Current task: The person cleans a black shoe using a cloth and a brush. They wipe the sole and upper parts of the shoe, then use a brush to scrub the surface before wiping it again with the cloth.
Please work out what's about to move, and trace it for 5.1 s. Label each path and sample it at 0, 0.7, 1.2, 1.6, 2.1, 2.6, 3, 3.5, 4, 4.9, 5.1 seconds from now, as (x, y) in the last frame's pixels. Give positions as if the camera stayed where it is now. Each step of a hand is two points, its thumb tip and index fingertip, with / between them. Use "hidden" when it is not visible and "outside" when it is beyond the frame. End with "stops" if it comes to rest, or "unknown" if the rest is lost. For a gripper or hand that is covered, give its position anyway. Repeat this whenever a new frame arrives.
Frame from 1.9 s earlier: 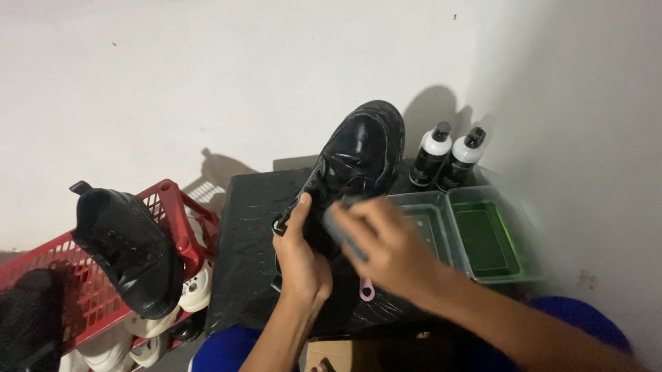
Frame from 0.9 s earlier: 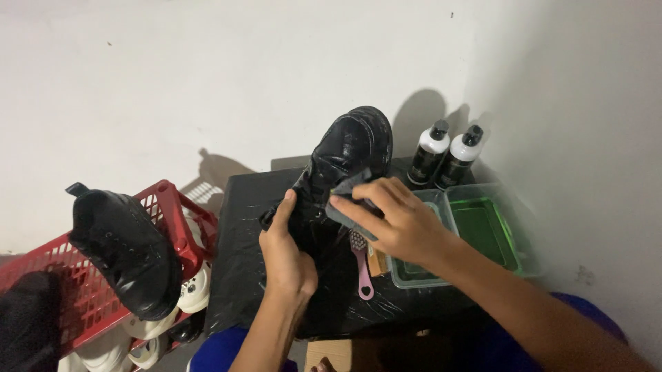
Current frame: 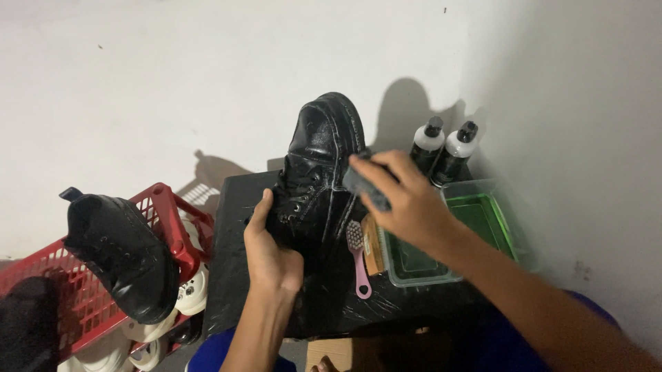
black leather lace-up shoe: (319, 178) (330, 180) (321, 189) (319, 191) (316, 195) (311, 196) (302, 199) (293, 209) (307, 214) stops
gray and yellow cloth: (366, 183) (391, 169) (370, 186) (366, 190) (361, 193) (371, 179) (374, 179) (399, 168) (392, 181) (371, 210) (349, 246)
left hand: (268, 179)/(288, 185) (290, 179)/(295, 184) (292, 186)/(301, 195) (301, 200)/(305, 207) (298, 195)/(307, 208) (304, 195)/(308, 238) (320, 201)/(326, 233) (351, 226)/(336, 237) (360, 254)/(336, 269) (363, 253)/(326, 281) (354, 259)/(328, 276)
right hand: (365, 189)/(350, 163) (379, 164)/(375, 141) (368, 190)/(353, 170) (366, 198)/(352, 177) (361, 202)/(341, 182) (366, 186)/(353, 167) (372, 183)/(363, 164) (385, 162)/(393, 139) (373, 180)/(377, 156) (354, 213)/(353, 191) (340, 251)/(326, 235)

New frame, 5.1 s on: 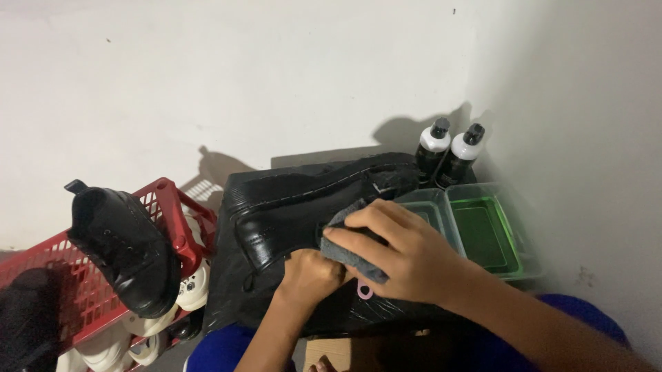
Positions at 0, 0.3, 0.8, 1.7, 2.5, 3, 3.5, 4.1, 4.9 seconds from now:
black leather lace-up shoe: (314, 210) (319, 209) (305, 201) (322, 189) (325, 190) (327, 192) (321, 196) (320, 192) (328, 182)
gray and yellow cloth: (352, 244) (361, 230) (377, 188) (419, 152) (399, 162) (374, 184) (400, 160) (384, 166) (393, 157)
left hand: (356, 258)/(329, 275) (360, 272)/(333, 275) (362, 240)/(316, 272) (314, 196)/(314, 240) (325, 207)/(316, 246) (319, 207)/(319, 244) (336, 217)/(304, 251) (310, 212)/(292, 243) (255, 203)/(290, 206)
right hand: (342, 249)/(329, 232) (348, 239)/(342, 213) (363, 191)/(363, 165) (404, 142)/(413, 124) (397, 163)/(392, 141) (371, 189)/(361, 171) (385, 163)/(395, 142) (383, 186)/(374, 155) (395, 167)/(381, 144)

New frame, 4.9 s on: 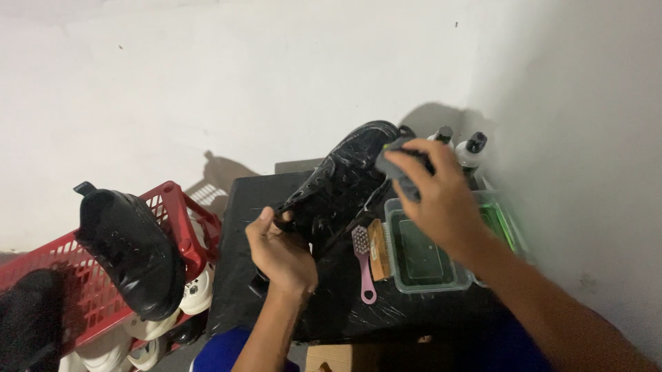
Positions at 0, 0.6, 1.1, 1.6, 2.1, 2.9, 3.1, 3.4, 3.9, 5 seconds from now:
black leather lace-up shoe: (337, 190) (336, 183) (335, 178) (330, 176) (321, 177) (326, 178) (322, 179) (317, 173) (315, 174) (330, 181)
gray and yellow cloth: (401, 167) (381, 196) (359, 226) (353, 239) (351, 240) (368, 216) (341, 267) (360, 228) (351, 236) (340, 256)
left hand: (266, 210)/(300, 214) (236, 210)/(280, 220) (226, 210)/(269, 225) (219, 216)/(264, 222) (215, 219)/(255, 204) (211, 217)/(260, 213) (216, 220)/(258, 207) (207, 218)/(253, 197) (202, 219)/(249, 197) (226, 223)/(271, 232)
right hand: (402, 176)/(390, 154) (377, 198)/(369, 179) (357, 229)/(346, 216) (351, 242)/(337, 230) (352, 245)/(339, 235) (366, 222)/(356, 204) (341, 270)/(327, 257) (356, 232)/(349, 214) (349, 241)/(341, 229) (341, 257)/(323, 253)

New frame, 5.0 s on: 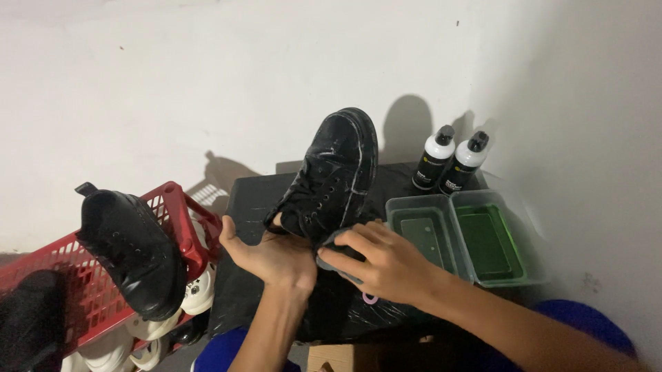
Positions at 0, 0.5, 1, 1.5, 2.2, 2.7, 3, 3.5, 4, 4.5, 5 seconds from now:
black leather lace-up shoe: (329, 181) (338, 184) (341, 188) (345, 187) (343, 186) (345, 189) (344, 188) (343, 188) (339, 189) (333, 178) (334, 180)
gray and yellow cloth: (339, 255) (356, 228) (356, 230) (361, 225) (379, 195) (367, 214) (363, 218) (369, 211) (381, 199) (413, 176) (438, 150)
left hand: (226, 222)/(270, 232) (241, 222)/(289, 229) (246, 221)/(297, 225) (243, 219)/(298, 223) (245, 213)/(301, 219) (254, 217)/(308, 220) (252, 219)/(309, 220) (251, 218)/(306, 221) (258, 215)/(303, 228) (229, 201)/(314, 166) (245, 194)/(300, 196)
right hand: (340, 257)/(322, 253) (351, 234)/(334, 222) (351, 234)/(334, 224) (357, 228)/(340, 213) (374, 195)/(365, 179) (366, 217)/(353, 197) (360, 216)/(349, 201) (367, 212)/(354, 195) (371, 198)/(363, 177) (393, 153)/(408, 139) (477, 114)/(455, 120)

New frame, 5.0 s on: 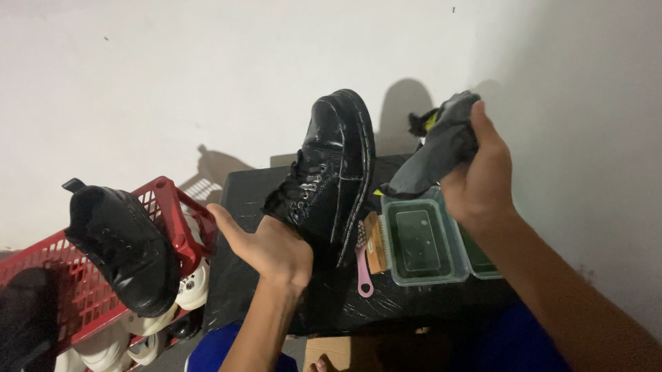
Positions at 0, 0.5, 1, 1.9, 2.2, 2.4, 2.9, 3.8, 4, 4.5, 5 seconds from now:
black leather lace-up shoe: (329, 178) (357, 196) (352, 197) (348, 196) (359, 184) (362, 170) (352, 179) (326, 174) (329, 181) (320, 175) (319, 170)
gray and yellow cloth: (438, 147) (446, 138) (403, 156) (358, 191) (328, 227) (320, 247) (433, 122) (340, 220) (408, 155) (320, 262) (429, 150)
left hand: (236, 195)/(294, 195) (252, 194)/(286, 234) (249, 193)/(291, 240) (235, 199)/(323, 197) (233, 217)/(303, 232) (216, 221)/(287, 232) (213, 220)/(287, 230) (187, 221)/(288, 224) (191, 225)/(291, 224) (186, 230)/(296, 241) (196, 217)/(287, 165)
right hand: (480, 108)/(456, 115) (509, 104)/(491, 88) (368, 194)/(395, 125) (347, 202)/(347, 190) (325, 252)/(321, 248) (319, 273)/(309, 270) (421, 129)/(439, 107) (345, 229)/(350, 243) (400, 163)/(405, 143) (320, 293)/(308, 287) (418, 153)/(436, 125)

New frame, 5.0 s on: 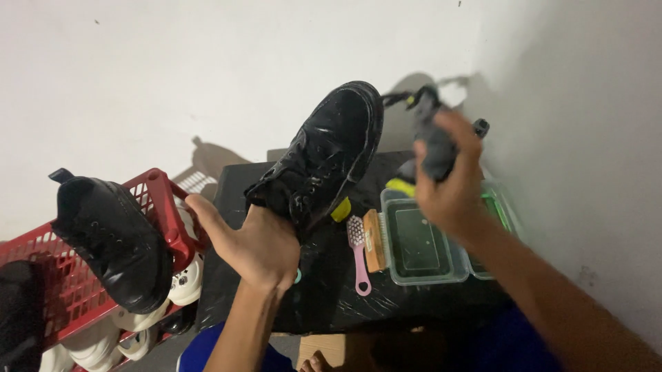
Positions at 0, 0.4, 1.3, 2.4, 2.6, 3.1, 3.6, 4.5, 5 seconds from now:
black leather lace-up shoe: (321, 160) (338, 181) (313, 191) (315, 196) (320, 193) (319, 194) (322, 190) (329, 192) (325, 196)
gray and yellow cloth: (432, 143) (388, 156) (409, 150) (385, 182) (353, 217) (395, 174) (336, 248) (354, 225) (398, 199)
left hand: (194, 205)/(288, 154) (263, 203)/(327, 167) (389, 269)/(352, 191) (390, 275)/(324, 275) (381, 262)/(353, 253) (395, 282)/(359, 192) (377, 254)/(350, 232) (371, 252)/(352, 234) (377, 252)/(338, 264)
right hand: (421, 145)/(441, 117) (403, 169)/(384, 133) (423, 163)/(400, 114) (398, 191)/(364, 156) (385, 234)/(332, 203) (425, 195)/(374, 151) (356, 269)/(316, 257) (392, 242)/(326, 218) (404, 206)/(375, 159)

